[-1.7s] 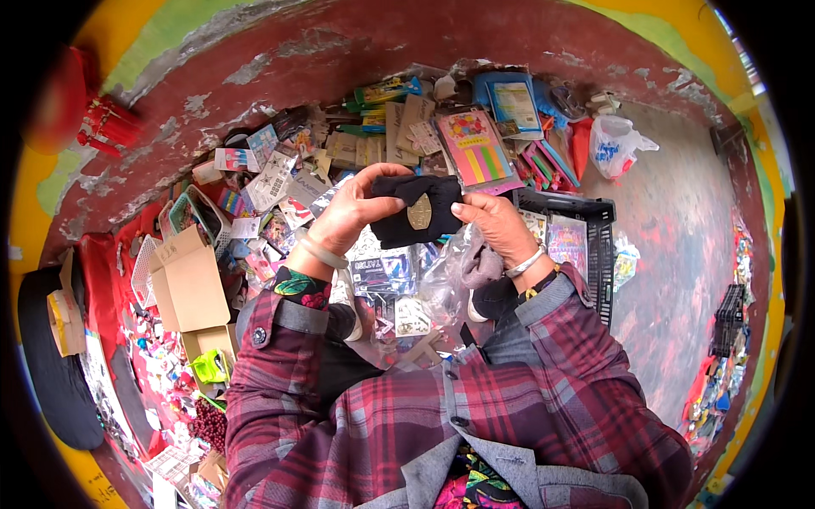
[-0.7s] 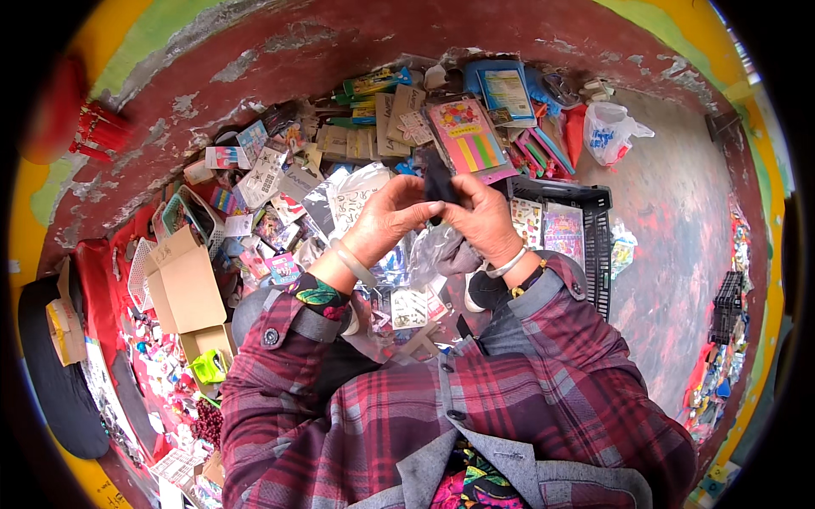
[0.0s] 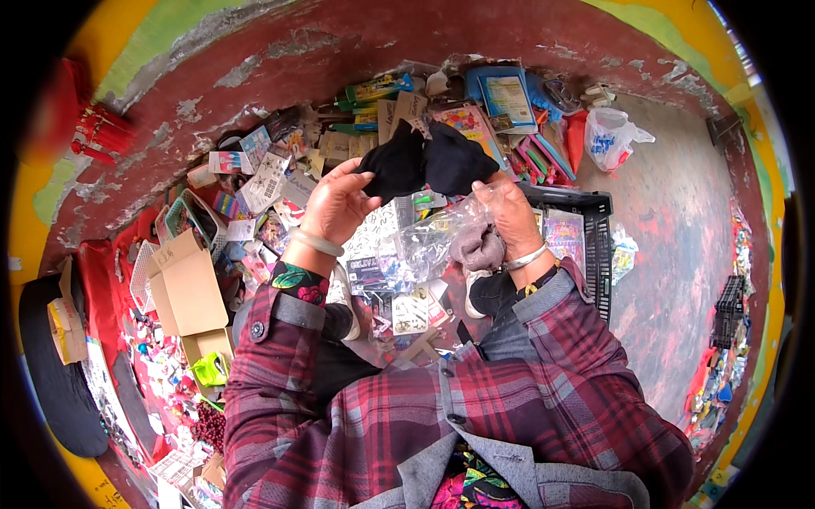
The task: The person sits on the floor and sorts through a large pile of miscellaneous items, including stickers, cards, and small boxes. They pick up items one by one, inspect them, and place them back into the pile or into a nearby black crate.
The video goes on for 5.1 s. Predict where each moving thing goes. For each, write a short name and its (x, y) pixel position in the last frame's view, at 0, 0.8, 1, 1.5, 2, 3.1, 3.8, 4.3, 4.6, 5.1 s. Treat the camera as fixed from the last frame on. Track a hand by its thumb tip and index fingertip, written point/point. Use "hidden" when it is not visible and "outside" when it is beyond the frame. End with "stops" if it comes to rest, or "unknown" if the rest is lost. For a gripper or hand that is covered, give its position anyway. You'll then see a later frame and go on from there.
black fingerless glove: (456, 160) (421, 167) (427, 174) (423, 201) (427, 194) (417, 190) (417, 203) (418, 217) (415, 223) (408, 235)
black fingerless glove: (395, 165) (403, 266) (403, 262) (403, 263) (392, 258) (383, 266) (395, 267) (394, 269) (386, 268) (384, 273)
gold oval tag: hidden (433, 169) (438, 175) (447, 185) hidden (440, 203) hidden hidden hidden (421, 215)
clear plastic bag: (436, 239) (438, 244) (437, 244) (449, 255) (442, 254) (440, 248) (450, 259) (452, 261) (447, 257) (440, 267)
grey-mauve gloves: (478, 247) (474, 258) (473, 260) (470, 267) (464, 264) hidden (462, 263) (462, 261) (464, 264) (466, 270)
left hand: (365, 173)/(372, 160) (426, 210)/(436, 203) (416, 206)/(428, 203) (411, 215)/(424, 213) (421, 194)/(421, 201) (421, 212)/(419, 215) (418, 211)/(420, 209) (416, 213)/(420, 215) (436, 216)/(431, 212) (421, 215)/(427, 212)
right hand: (478, 185)/(476, 184) (445, 217)/(438, 201) (442, 215)/(437, 201) (447, 197)/(443, 195) (453, 200)/(456, 201) (454, 212)/(449, 198) (449, 199)/(448, 200) (452, 197)/(455, 207) (439, 211)/(450, 213) (430, 231)/(438, 217)

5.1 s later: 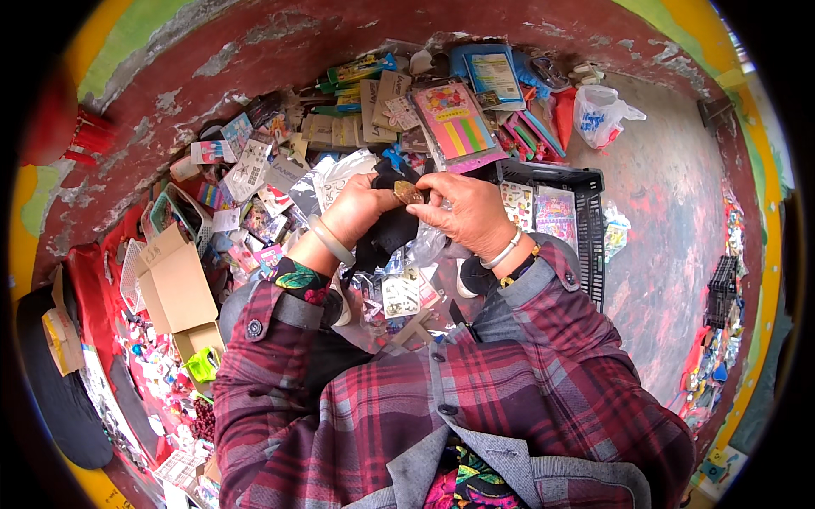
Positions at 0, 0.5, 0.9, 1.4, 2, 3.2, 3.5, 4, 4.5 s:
black fingerless glove: (395, 214) (404, 215) (391, 179) (361, 160) (438, 154) (423, 153) (385, 164) (329, 166) (362, 176)
black fingerless glove: (371, 255) (368, 253) (364, 242) (352, 223) (352, 224) (361, 255) (341, 249) (314, 241) (330, 245)
gold oval tag: (407, 192) (430, 172) (448, 155) hidden hidden hidden hidden hidden hidden
clear plastic bag: (429, 246) (437, 248) (445, 227) (445, 251) (444, 232) (397, 239) (381, 250) (355, 224) (365, 237)
grey-mauve gloves: (457, 248) (459, 254) (470, 228) (476, 249) (467, 229) (436, 221) (419, 236) hidden hidden
left hand: (407, 192)/(414, 189) (413, 202)/(419, 200) (398, 183)/(405, 172) (353, 151)/(364, 151) (362, 145)/(375, 163) (402, 191)/(402, 181) (389, 191)/(379, 190) (336, 167)/(332, 182) (355, 174)/(352, 174)
right hand: (417, 208)/(425, 194) (435, 175)/(443, 189) (460, 153)/(451, 166) (448, 194)/(446, 182) (469, 155)/(460, 169) (437, 168)/(429, 168) (402, 185)/(397, 173) (379, 153)/(371, 145) (380, 196)/(372, 189)

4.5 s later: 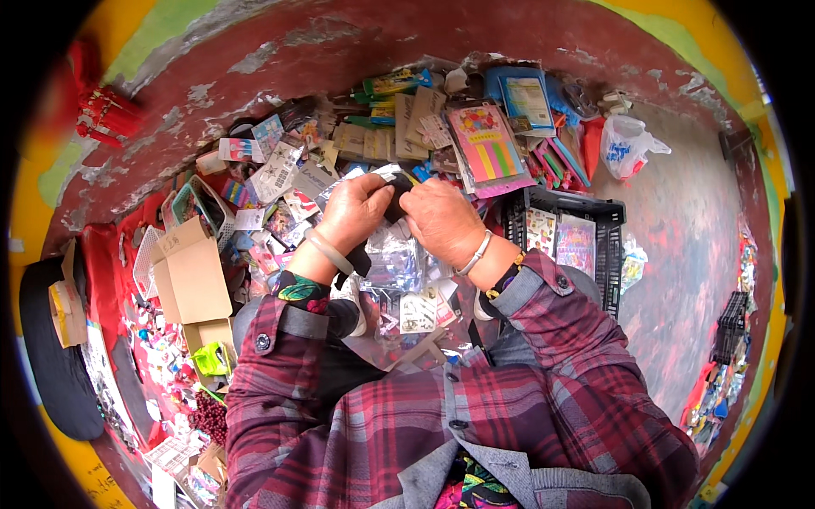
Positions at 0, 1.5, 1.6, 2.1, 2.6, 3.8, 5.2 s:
black fingerless glove: (397, 195) (418, 174) (420, 170) (431, 166) (435, 164) (451, 169) (469, 155)
black fingerless glove: (359, 260) hidden hidden hidden hidden hidden (379, 232)
clear plastic bag: (395, 255) hidden hidden hidden hidden hidden (408, 211)
left hand: (391, 192)/(386, 190) (436, 218)/(430, 222) (438, 217)/(430, 223) (456, 225)/(447, 228) (458, 232)/(449, 234) (449, 228)/(454, 225) (380, 140)/(384, 131)
right hand: (413, 217)/(407, 208) (427, 163)/(413, 163) (435, 154)/(417, 151) (445, 140)/(429, 139) (451, 132)/(423, 132) (408, 177)/(419, 143) (426, 157)/(418, 124)

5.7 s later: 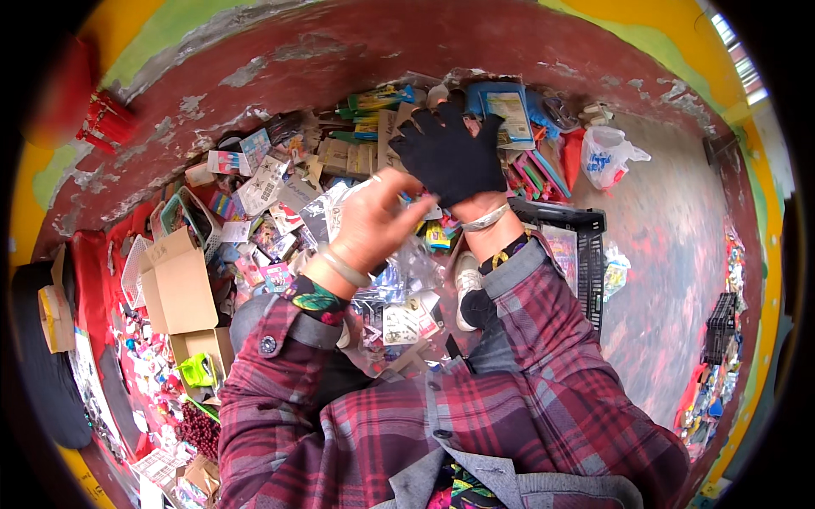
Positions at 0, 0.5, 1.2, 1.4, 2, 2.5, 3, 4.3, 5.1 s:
black fingerless glove: (452, 155) (439, 159) (458, 172) (455, 173) (463, 170) (467, 169) (475, 166) (461, 165) (465, 165)
black fingerless glove: hidden hidden (406, 309) (407, 314) (402, 307) (379, 252) (371, 253) (406, 292) hidden
clear plastic bag: (407, 267) (421, 275) (438, 302) (439, 306) (437, 300) (411, 250) (405, 247) (440, 289) (430, 274)
left hand: (420, 196)/(410, 186) (428, 209)/(426, 193) (446, 248)/(447, 239) (448, 251)/(451, 243) (451, 241)/(456, 233) (411, 169)/(413, 169) (396, 168)/(403, 172) (446, 238)/(451, 228) (437, 199)/(440, 184)
right hand: (415, 153)/(412, 132) (402, 165)/(402, 142) (422, 168)/(418, 145) (419, 158)/(421, 130) (437, 143)/(436, 106) (472, 130)/(445, 90) (501, 115)/(448, 87) (419, 155)/(421, 123) (435, 154)/(440, 133)

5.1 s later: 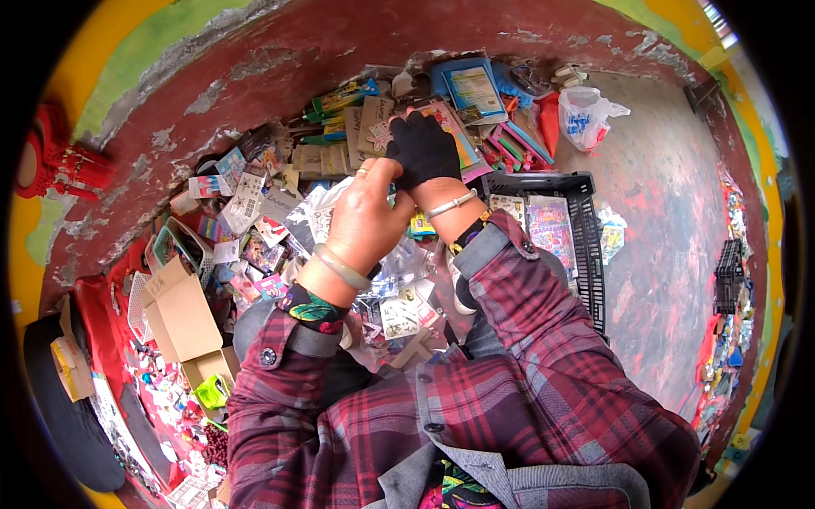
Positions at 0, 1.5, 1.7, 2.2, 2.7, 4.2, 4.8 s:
black fingerless glove: (424, 149) (416, 177) (415, 178) (413, 179) (416, 188) (441, 147) (437, 147)
clear plastic bag: (402, 265) (402, 271) (400, 269) (394, 267) (399, 274) (425, 291) (422, 268)
left hand: (398, 189)/(398, 173) (396, 201)/(397, 194) (394, 198)/(399, 192) (392, 199)/(392, 182) (405, 206)/(418, 184) (437, 216)/(426, 213) (431, 191)/(429, 170)
right hand: (395, 143)/(398, 122) (384, 195)/(386, 179) (377, 191)/(379, 177) (372, 180)/(363, 182) (384, 231)/(382, 211) (396, 144)/(397, 111) (435, 91)/(401, 94)

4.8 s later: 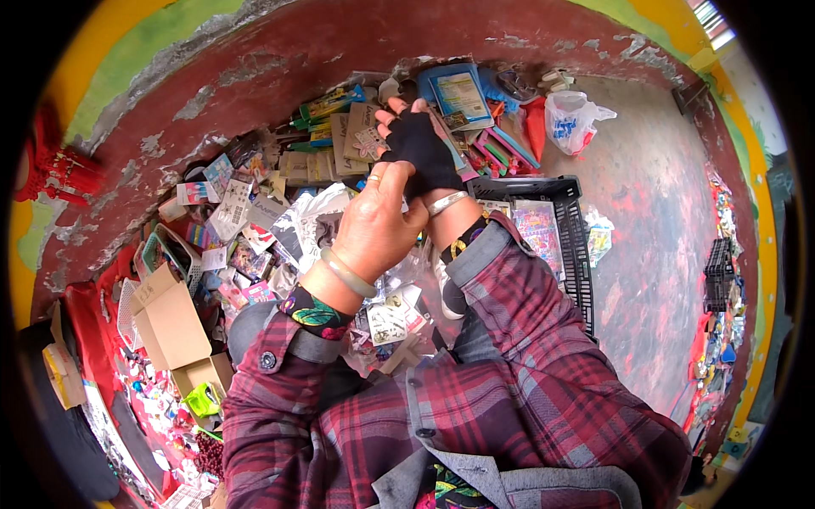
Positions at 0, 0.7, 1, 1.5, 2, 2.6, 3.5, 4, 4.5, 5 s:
black fingerless glove: (422, 153) (414, 169) (447, 140) (524, 127) (527, 133) (509, 131) (401, 199) (395, 201) (415, 178) (420, 176)
black fingerless glove: hidden hidden hidden (371, 281) (361, 283) (351, 292) (324, 211) (328, 194) (346, 162) (334, 164)
clear plastic bag: (407, 274) (411, 289) (418, 305) (408, 268) (404, 264) (382, 253) (294, 175) (317, 158) (330, 245) (330, 245)
left hand: (415, 197)/(413, 176) (420, 218)/(427, 213) (438, 233)/(437, 225) (407, 227)/(408, 222) (394, 226)/(397, 225) (372, 201)/(378, 205) (257, 168)/(276, 162) (253, 170)/(269, 162) (334, 158)/(346, 171) (337, 173)/(342, 164)
right hand: (421, 97)/(387, 100) (390, 121)/(364, 129) (500, 92)/(424, 62) (577, 96)/(542, 72) (581, 83)/(544, 74) (495, 77)/(474, 87) (348, 211)/(347, 177) (344, 203)/(330, 178) (369, 168)/(363, 148) (363, 174)/(348, 151)

